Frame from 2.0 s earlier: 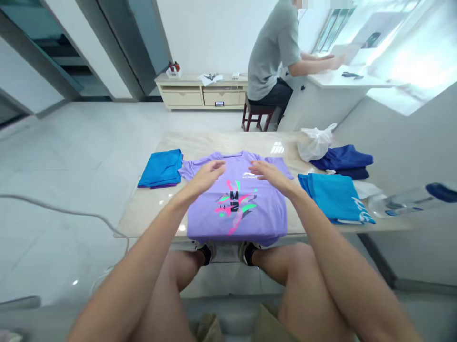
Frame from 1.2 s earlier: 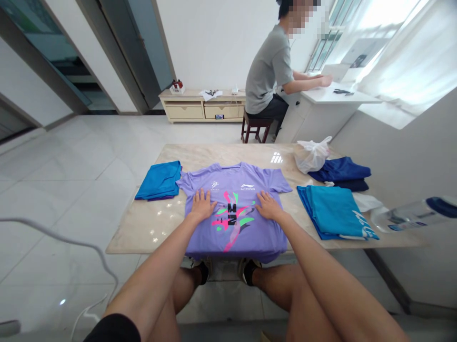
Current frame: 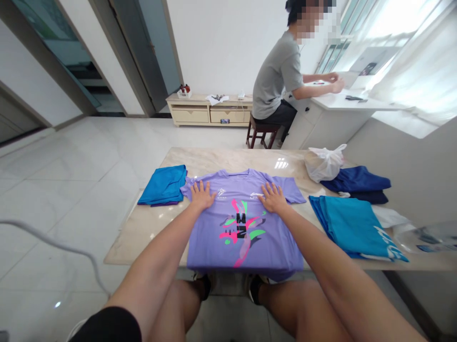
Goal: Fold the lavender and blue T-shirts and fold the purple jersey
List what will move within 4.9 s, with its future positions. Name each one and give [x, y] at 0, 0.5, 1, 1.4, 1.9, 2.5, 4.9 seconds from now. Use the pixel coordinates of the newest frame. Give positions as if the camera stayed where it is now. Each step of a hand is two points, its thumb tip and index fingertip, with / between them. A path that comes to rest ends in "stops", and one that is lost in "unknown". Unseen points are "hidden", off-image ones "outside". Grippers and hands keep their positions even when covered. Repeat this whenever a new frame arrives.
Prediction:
lavender T-shirt: [243, 220] [244, 222] [242, 219] [242, 220] [242, 219] [244, 225] [246, 238]
left hand: [214, 193]/[206, 183] [230, 237]/[225, 225] [211, 223]/[208, 216] [214, 226]/[210, 219] [210, 233]/[211, 214] [206, 221]/[205, 213] [189, 213]/[184, 210]
right hand: [257, 195]/[261, 186] [266, 224]/[270, 209] [262, 218]/[265, 203] [261, 221]/[263, 208] [264, 222]/[266, 213] [272, 211]/[273, 208] [302, 218]/[310, 215]

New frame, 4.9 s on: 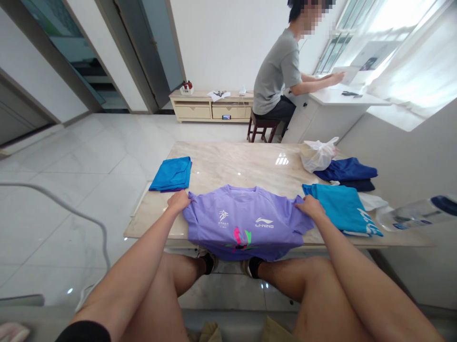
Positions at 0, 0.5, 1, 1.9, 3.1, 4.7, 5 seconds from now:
lavender T-shirt: [244, 220] [243, 223] [247, 209] [245, 197] [247, 197] [241, 205] [242, 206]
left hand: [194, 198]/[190, 196] [220, 218]/[211, 203] [222, 190]/[215, 180] [224, 194]/[224, 182] [217, 214]/[218, 200] [241, 226]/[237, 221] [240, 224]/[237, 219]
right hand: [296, 203]/[303, 201] [266, 214]/[274, 206] [265, 191]/[277, 183] [264, 190]/[264, 185] [270, 202]/[270, 199] [299, 198]/[304, 198] [299, 198]/[306, 202]

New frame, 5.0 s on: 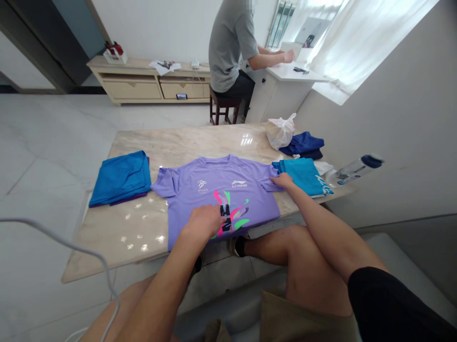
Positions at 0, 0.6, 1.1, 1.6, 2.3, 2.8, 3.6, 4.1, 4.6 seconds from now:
lavender T-shirt: [220, 197] [218, 197] [219, 200] [222, 200] [223, 199] [219, 205] [216, 209] [223, 206] [224, 204]
left hand: [224, 218]/[218, 214] [218, 218]/[213, 212] [204, 211]/[198, 204] [174, 185]/[167, 179] [171, 183]/[163, 187] [171, 185]/[160, 184] [151, 196]/[147, 195] [183, 186]/[181, 174] [201, 205]/[200, 191]
right hand: [271, 177]/[276, 179] [244, 172]/[242, 159] [232, 172]/[229, 167] [228, 184]/[226, 183] [233, 191]/[231, 189] [233, 192]/[230, 189] [233, 194]/[233, 189] [242, 196]/[240, 190] [250, 191]/[243, 183]

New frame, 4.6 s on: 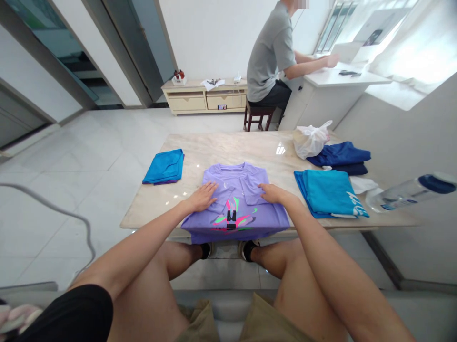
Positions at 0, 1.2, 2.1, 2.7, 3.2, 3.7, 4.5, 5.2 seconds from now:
lavender T-shirt: [235, 201] [232, 201] [232, 201] [232, 203] [232, 204] [232, 192] [230, 192] [229, 195]
left hand: [216, 199]/[218, 187] [198, 267]/[201, 244] [202, 199]/[203, 200] [212, 173]/[204, 177] [208, 178]/[201, 179] [203, 148]/[199, 149] [189, 188]/[191, 189] [191, 282]/[196, 253]
right hand: [262, 195]/[258, 186] [272, 280]/[278, 249] [266, 185]/[264, 185] [253, 175]/[260, 177] [256, 174]/[261, 175] [255, 145]/[261, 144] [270, 196]/[269, 196] [264, 262]/[266, 235]

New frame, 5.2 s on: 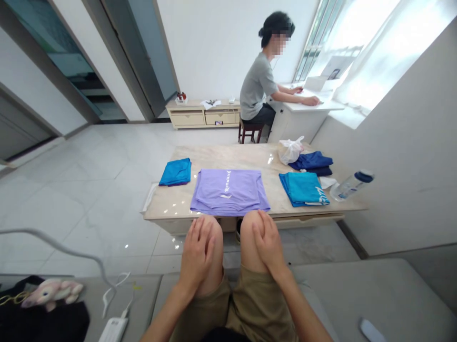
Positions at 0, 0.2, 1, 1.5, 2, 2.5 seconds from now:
left hand: [210, 236]/[212, 218] [208, 234]/[210, 217] [195, 237]/[194, 221] [191, 239]/[191, 222] [194, 236]/[195, 219] [202, 233]/[203, 217]
right hand: [256, 221]/[257, 209] [255, 221]/[255, 209] [264, 219]/[261, 208] [269, 222]/[267, 210] [272, 219]/[272, 212] [271, 218]/[271, 213]

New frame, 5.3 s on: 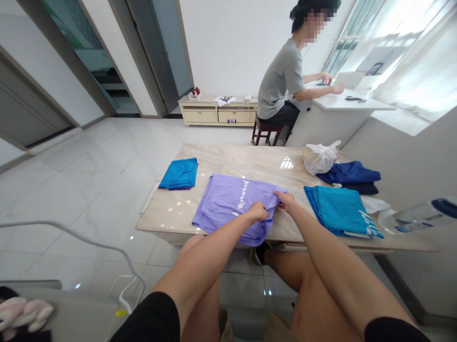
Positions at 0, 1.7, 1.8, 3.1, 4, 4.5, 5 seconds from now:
lavender T-shirt: [237, 204] [223, 205] [223, 207] [230, 202] [235, 179] [247, 184] [244, 208]
right hand: [272, 190]/[274, 191] [225, 171]/[224, 173] [230, 174]/[229, 173] [244, 187]/[246, 189] [252, 168]/[253, 167] [269, 166]/[272, 172] [270, 188]/[270, 184]

